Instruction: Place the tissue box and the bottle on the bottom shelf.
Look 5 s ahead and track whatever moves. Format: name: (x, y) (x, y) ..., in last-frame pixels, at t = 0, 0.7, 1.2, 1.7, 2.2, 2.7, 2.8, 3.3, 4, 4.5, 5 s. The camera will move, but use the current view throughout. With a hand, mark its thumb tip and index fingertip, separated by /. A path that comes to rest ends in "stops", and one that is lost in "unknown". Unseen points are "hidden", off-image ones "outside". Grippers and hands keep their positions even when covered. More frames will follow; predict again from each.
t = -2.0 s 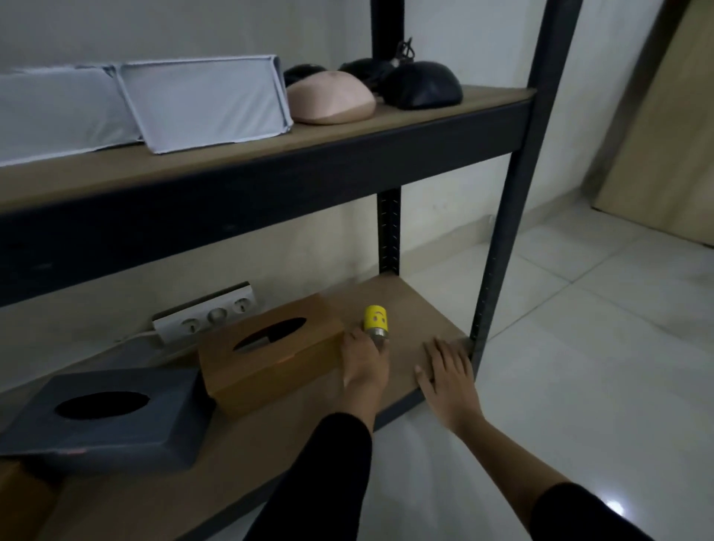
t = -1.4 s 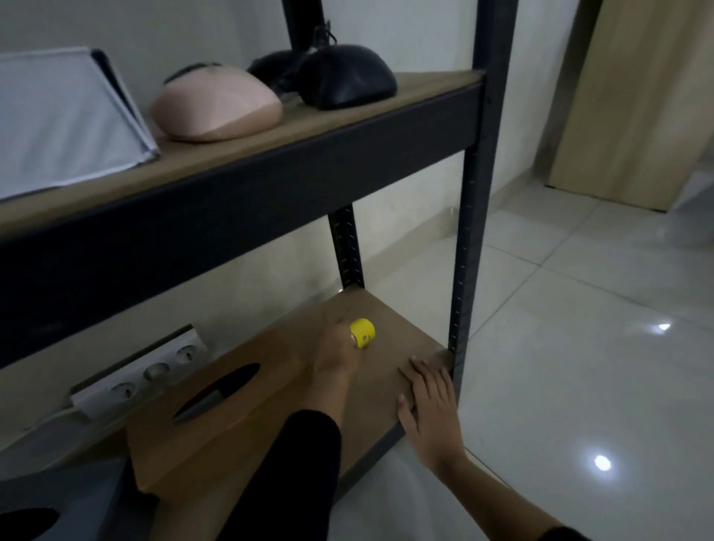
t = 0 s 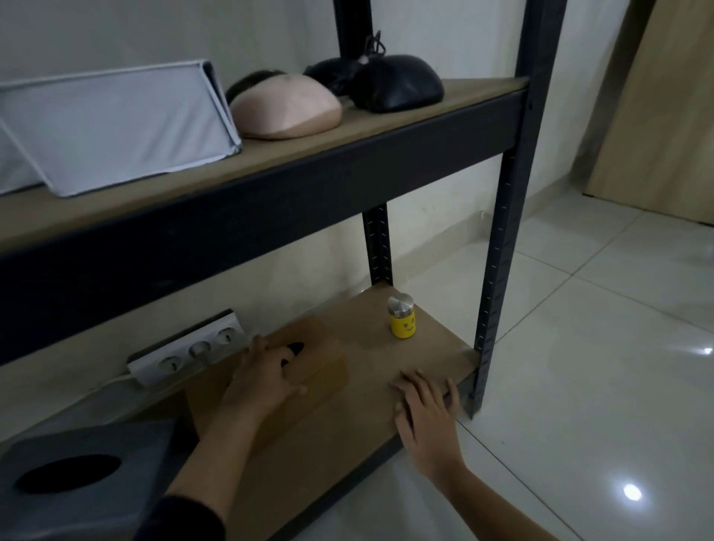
brown tissue box: (271, 385) (342, 350) stops
gray tissue box: (84, 482) (84, 482) (84, 482) (104, 480) (177, 450) (179, 453) (174, 458) outside stops
left hand: (310, 389)/(299, 360) (376, 351)/(359, 326) (243, 373)/(235, 354) (114, 511)/(95, 463) (234, 437)/(213, 404) (253, 424)/(231, 392) (253, 423)/(231, 392) (51, 488)/(25, 464) outside (90, 532)/(44, 497) outside
right hand: (401, 405)/(394, 389) (401, 408)/(397, 390) (320, 470)/(310, 457) (254, 530)/(243, 513) (276, 521)/(266, 496) (276, 523)/(267, 497) (276, 523)/(268, 497) outside outside outside outside

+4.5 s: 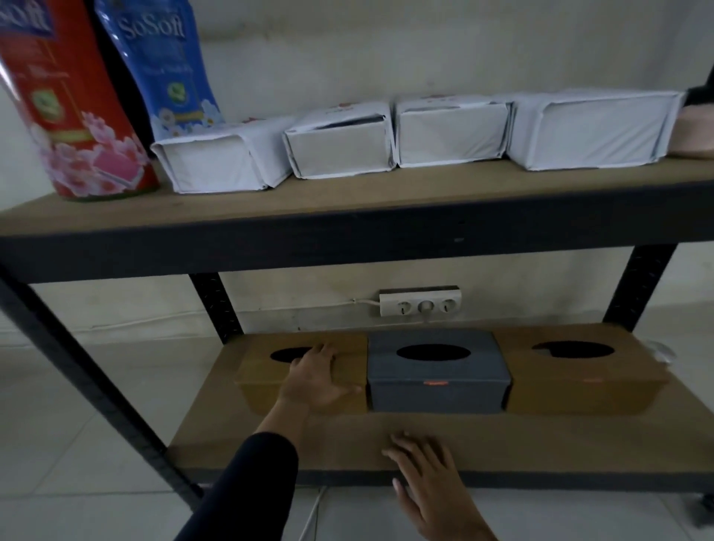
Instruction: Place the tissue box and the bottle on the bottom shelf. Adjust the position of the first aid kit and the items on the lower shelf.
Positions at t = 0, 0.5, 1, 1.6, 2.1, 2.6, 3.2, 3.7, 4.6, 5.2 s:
tan tissue box: (303, 371) (277, 412) hidden hidden hidden hidden hidden hidden hidden hidden
red SoSoft bottle: (69, 106) (69, 106) (69, 106) (84, 89) (107, 88) (128, 80) stops
blue SoSoft bottle: (165, 65) (165, 65) (165, 65) (170, 79) (169, 75) (183, 72) stops
white first aid kit: (221, 156) (221, 156) (221, 156) (221, 156) (221, 156) (221, 156) (221, 156) (233, 145) (228, 63) (269, 62)
white first aid kit: (340, 141) (340, 141) (340, 141) (340, 141) (340, 141) (340, 141) (340, 141) (343, 131) outside (337, 2)
left hand: (363, 384)/(338, 349) (301, 322)/(305, 324) (86, 118)/outside (153, 173)/(68, 128) (169, 162)/(103, 125) (190, 150)/(126, 117) (164, 148)/(107, 129) (245, 105)/(210, 127) (262, 117)/(219, 92) (286, 122)/(259, 96)
right hand: (393, 493)/(384, 463) (323, 389)/(307, 390) (195, 39)/(187, 40) (172, 133)/(194, 78) (154, 122)/(187, 80) (218, 126)/(224, 102) (336, 71)/(359, 74) (335, 98)/(391, 92) (334, 26)/outside (368, 104)/(393, 29)

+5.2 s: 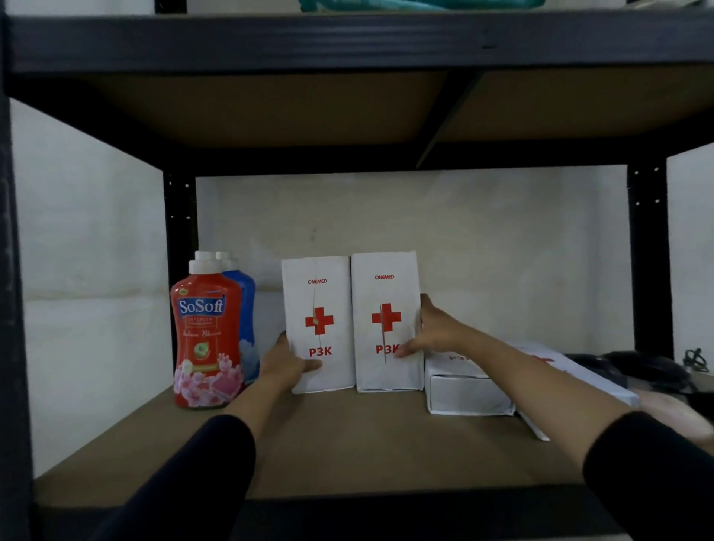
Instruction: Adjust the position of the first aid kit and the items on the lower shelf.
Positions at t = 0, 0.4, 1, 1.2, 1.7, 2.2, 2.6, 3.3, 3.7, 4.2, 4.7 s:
white first aid kit: (319, 323) (336, 318) (337, 318) (336, 317) (336, 317) (336, 317) (336, 317) (336, 317) (336, 317) hidden hidden
white first aid kit: (387, 320) (402, 313) (400, 314) (400, 314) (407, 311) (407, 311) (407, 311) (407, 311) hidden hidden hidden
white first aid kit: (466, 385) (466, 385) (466, 385) (466, 385) (466, 385) (470, 369) (474, 362) (452, 327) (357, 334) (342, 334) (334, 331)
white first aid kit: (575, 377) (575, 377) (575, 377) (575, 377) (575, 377) (609, 399) (609, 394) (597, 342) (462, 333) (423, 331) (409, 328)
left hand: (323, 362)/(301, 337) (339, 354)/(320, 330) (338, 354)/(321, 333) (337, 355)/(322, 336) (336, 362)/(301, 345) (474, 354)/(449, 366) (486, 354)/(469, 354) (464, 385)/(442, 343) (361, 379)/(340, 337) (341, 368)/(322, 342) (332, 363)/(316, 339)
right hand: (392, 355)/(406, 299) (409, 347)/(419, 297) (411, 346)/(420, 298) (413, 347)/(420, 299) (459, 332)/(465, 307) (533, 360)/(576, 367) (538, 350)/(577, 360) (544, 309)/(555, 304) (450, 325)/(470, 305) (421, 382)/(443, 334) (405, 374)/(428, 325)

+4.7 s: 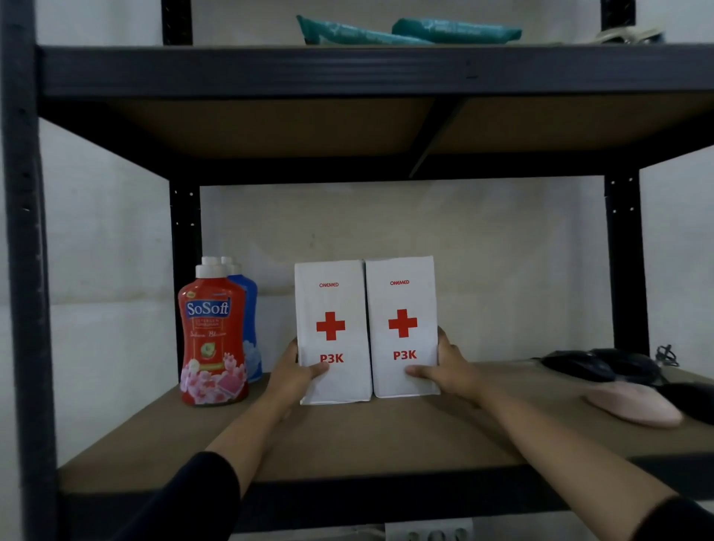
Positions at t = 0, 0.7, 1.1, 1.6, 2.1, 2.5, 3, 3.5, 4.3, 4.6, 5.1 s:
small black mouse: (576, 365) (576, 365) (576, 365) (577, 364) (505, 364) (484, 362) stops
black mouse: (625, 364) (625, 364) (625, 364) (618, 363) (548, 365) (524, 366) stops
pink mouse: (634, 404) (634, 404) (634, 404) (634, 404) (634, 404) (634, 404) (634, 404) (643, 401) (527, 398) stops
black wired mouse: (689, 402) (689, 402) (689, 402) (689, 402) hidden hidden hidden (708, 406) (603, 396) (581, 391) (571, 390)
left hand: (331, 361)/(315, 339) (421, 327)/(402, 296) (568, 349)/(563, 342) (596, 377)/(583, 357) (514, 376)/(515, 359) (498, 377)/(492, 353) (526, 355)/(515, 331) (677, 424)/(635, 385) (548, 417)/(512, 366) (549, 416)/(506, 372) (549, 413)/(506, 370)
right hand: (399, 371)/(421, 325) (512, 334)/(509, 312) (627, 355)/(627, 341) (608, 359)/(606, 343) (532, 363)/(547, 354) (506, 361)/(514, 349) (536, 344)/(544, 336) (654, 383)/(669, 364) (591, 407)/(582, 373) (574, 404)/(570, 370) (563, 403)/(557, 374)

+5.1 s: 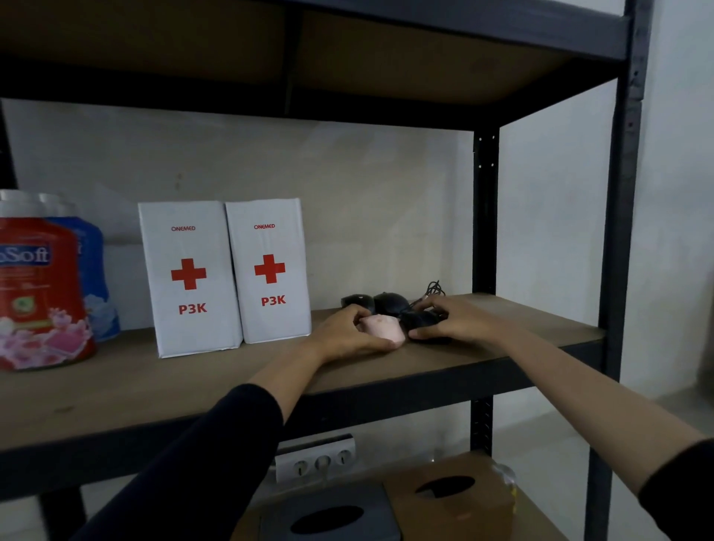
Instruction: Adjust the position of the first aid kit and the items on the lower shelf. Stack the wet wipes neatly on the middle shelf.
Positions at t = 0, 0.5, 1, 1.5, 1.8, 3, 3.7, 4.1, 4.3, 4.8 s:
red and teal wipes pack: hidden hidden hidden (93, 62) (93, 62) (84, 57) (55, 5) outside outside outside
left hand: (396, 341)/(371, 309) (374, 265)/(371, 261) (364, 211)/(369, 211) (342, 142)/(348, 140) outside outside outside outside outside outside
right hand: (410, 333)/(413, 309) (395, 276)/(394, 269) (380, 231)/(373, 229) (363, 130)/(348, 131) outside (78, 28)/(97, 61) (68, 1)/(77, 0) outside outside (30, 8)/(46, 7)

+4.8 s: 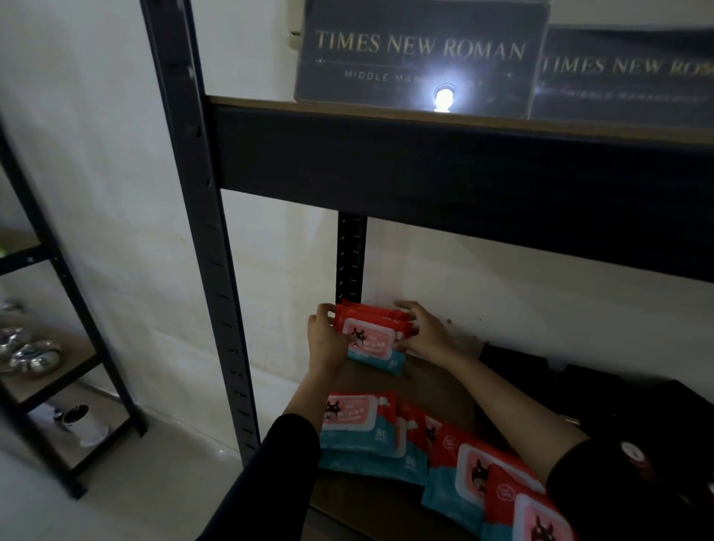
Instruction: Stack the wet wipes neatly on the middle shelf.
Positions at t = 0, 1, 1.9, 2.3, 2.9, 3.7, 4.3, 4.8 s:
red and teal wipes pack: (371, 339) (370, 319) stops
red and teal wipes pack: (357, 421) (350, 418) (349, 392) (352, 352) (361, 340) (367, 327) stops
red and teal wipes pack: (385, 457) (385, 457) (370, 444) (378, 422) (378, 388) (362, 356) stops
red and teal wipes pack: (432, 433) (432, 433) (432, 433) (432, 433) (432, 433) (432, 433) (413, 441) (382, 425)
red and teal wipes pack: (471, 476) (471, 476) (471, 476) (471, 476) (471, 476) (471, 476) (471, 475) (476, 450)
left hand: (351, 325)/(339, 310) (360, 422)/(326, 389) (347, 397)/(321, 374) (356, 358)/(331, 338) (341, 342)/(338, 330) (351, 342)/(330, 329) (425, 423)/(404, 425) (372, 401)/(367, 389)
right hand: (392, 347)/(396, 305) (394, 390)/(397, 381) (391, 461)/(378, 406) (396, 421)/(399, 387) (392, 384)/(397, 356) (389, 349)/(411, 332) (462, 464)/(465, 430) (452, 425)/(453, 399)

